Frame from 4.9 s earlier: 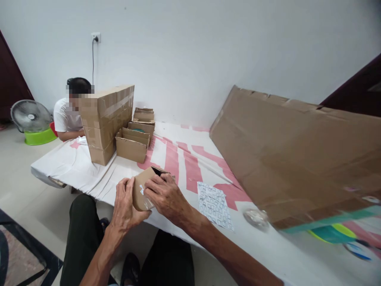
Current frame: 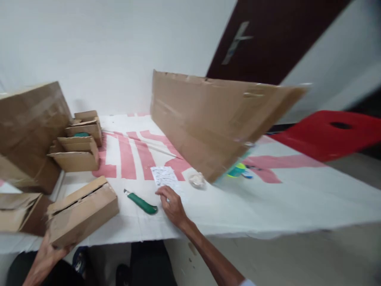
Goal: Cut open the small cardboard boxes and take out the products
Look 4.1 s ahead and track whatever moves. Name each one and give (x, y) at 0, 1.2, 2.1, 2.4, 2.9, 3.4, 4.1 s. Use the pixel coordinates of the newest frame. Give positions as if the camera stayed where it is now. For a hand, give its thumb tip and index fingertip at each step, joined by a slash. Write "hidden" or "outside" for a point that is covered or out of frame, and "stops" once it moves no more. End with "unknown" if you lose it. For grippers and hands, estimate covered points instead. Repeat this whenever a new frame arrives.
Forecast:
small cardboard box with purple packet inside: (82, 211) (95, 224) (94, 228) (94, 230) (97, 237) (99, 233) (101, 232)
left hand: (76, 235)/(67, 218) (74, 261)/(57, 228) (52, 248)/(65, 233) (61, 253)/(66, 230) (74, 276)/(59, 223) (77, 271)/(63, 214) (80, 245)/(66, 214)
right hand: (163, 193)/(156, 196) (135, 227)/(130, 213) (146, 215)/(141, 207) (147, 215)/(141, 207) (146, 213)/(141, 206) (120, 215)/(116, 202) (116, 204)/(112, 193)

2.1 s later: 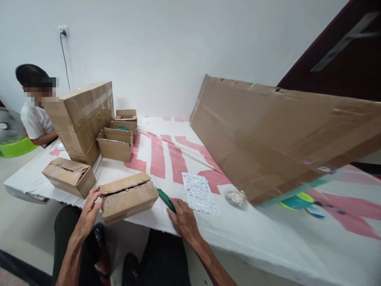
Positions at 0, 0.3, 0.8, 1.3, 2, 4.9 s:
small cardboard box with purple packet inside: (128, 198) (129, 199) (131, 204) (132, 202) (135, 202) hidden
left hand: (100, 198)/(105, 194) (106, 203)/(107, 193) (114, 221)/(103, 185) (116, 220)/(107, 180) (116, 206)/(110, 181) unknown
right hand: (170, 208)/(167, 200) (171, 208)/(167, 200) (171, 206)/(166, 199) (150, 196)/(148, 185) (150, 185)/(148, 176) (228, 185)/(232, 180)

